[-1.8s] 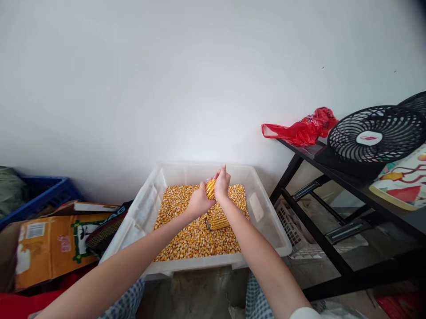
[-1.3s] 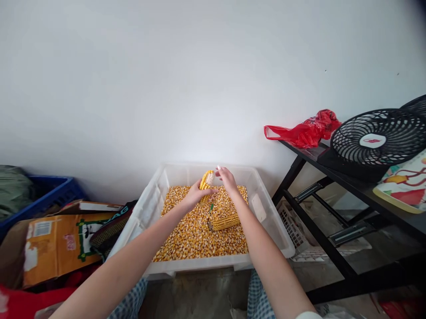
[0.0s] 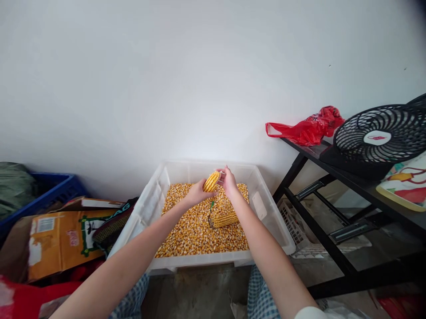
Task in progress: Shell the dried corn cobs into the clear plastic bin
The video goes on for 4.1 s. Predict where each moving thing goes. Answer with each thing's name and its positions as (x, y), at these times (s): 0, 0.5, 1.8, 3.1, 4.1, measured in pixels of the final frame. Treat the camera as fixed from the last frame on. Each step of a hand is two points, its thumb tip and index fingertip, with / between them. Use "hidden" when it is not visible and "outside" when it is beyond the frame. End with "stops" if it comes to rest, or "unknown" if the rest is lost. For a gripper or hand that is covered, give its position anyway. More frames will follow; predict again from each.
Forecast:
left hand: (217, 194)/(212, 185) (216, 199)/(216, 187) (213, 197)/(214, 197) (208, 193)/(210, 187) (215, 193)/(211, 189)
right hand: (226, 165)/(217, 171) (235, 167)/(225, 176) (218, 167)/(212, 173) (233, 172)/(227, 176) (219, 167)/(216, 166)

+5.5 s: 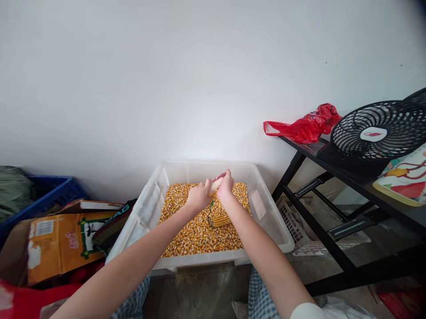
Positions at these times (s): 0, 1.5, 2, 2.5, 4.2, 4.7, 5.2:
partly shelled corn cob: (214, 186) (201, 184) (202, 174) (214, 185) (213, 181) (214, 186) (215, 181)
left hand: (210, 196)/(209, 186) (201, 174)/(205, 182) (203, 174)/(202, 168) (218, 201)/(215, 197) (220, 198)/(214, 200) (211, 196)/(210, 193) (221, 197)/(216, 199)
right hand: (228, 169)/(222, 174) (211, 171)/(210, 174) (211, 173)/(209, 178) (226, 167)/(221, 170) (224, 164)/(216, 173) (227, 169)/(219, 175) (227, 163)/(216, 173)

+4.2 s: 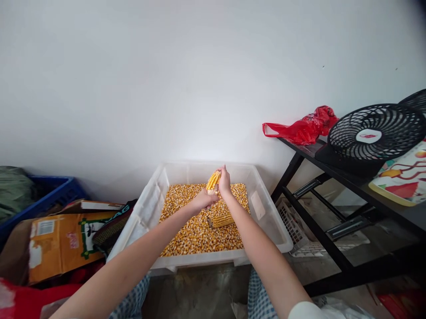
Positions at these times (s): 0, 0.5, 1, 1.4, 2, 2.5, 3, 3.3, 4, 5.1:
left hand: (220, 198)/(214, 200) (211, 196)/(211, 193) (221, 197)/(216, 199) (214, 192)/(213, 192) (207, 189)/(204, 190) (211, 191)/(210, 189) (208, 190)/(203, 186) (212, 193)/(208, 192) (216, 199)/(214, 197) (216, 198)/(213, 198)

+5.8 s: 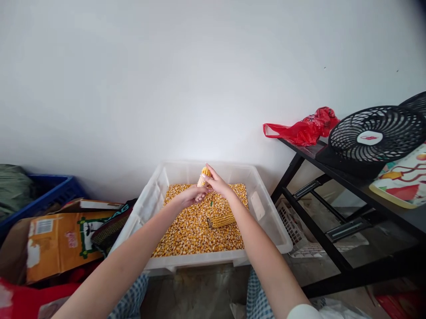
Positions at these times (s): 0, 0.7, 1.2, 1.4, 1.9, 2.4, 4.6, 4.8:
partly shelled corn cob: (203, 179) (202, 177) (214, 186) (210, 186) (210, 181) (210, 183) (205, 181) (204, 185)
left hand: (211, 192)/(206, 192) (209, 190)/(208, 186) (216, 195)/(213, 194) (215, 195)/(211, 197) (214, 182)/(214, 190) (210, 177)/(213, 188) (208, 183)/(207, 190) (209, 187)/(202, 194)

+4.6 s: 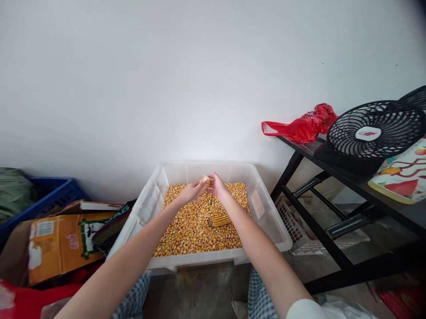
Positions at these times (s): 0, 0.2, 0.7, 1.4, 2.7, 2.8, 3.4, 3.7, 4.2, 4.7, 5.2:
partly shelled corn cob: (204, 181) (203, 185) (201, 191) (200, 190) (199, 192) stops
left hand: (207, 182)/(206, 189) (208, 186)/(202, 193) (207, 196)/(200, 194) (205, 195)/(199, 195) (202, 201)/(197, 198) (203, 201)/(197, 200) (202, 200)/(197, 201) (203, 200)/(199, 199) (202, 201)/(196, 200) stops
right hand: (214, 171)/(206, 177) (208, 173)/(202, 179) (202, 184)/(201, 187) (199, 190)/(199, 189) (199, 190)/(199, 189) (196, 191)/(198, 189) (196, 190)/(197, 188) (196, 186)/(199, 189) (197, 189)/(197, 188) (198, 190)/(197, 188) (194, 192)/(198, 189)

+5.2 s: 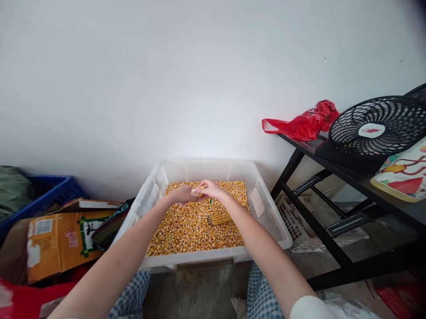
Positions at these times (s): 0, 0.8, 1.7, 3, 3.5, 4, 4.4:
partly shelled corn cob: (198, 191) (197, 189) (199, 182) (197, 183) stops
left hand: (201, 200)/(196, 201) (201, 199)/(198, 200) (202, 193)/(198, 192) (193, 192)/(189, 194) stops
right hand: (194, 190)/(198, 187) (197, 183)/(198, 186) (205, 178)/(207, 180) (195, 186)/(202, 183) (199, 182)/(202, 184) (197, 187)/(198, 179) (195, 185)/(200, 181)

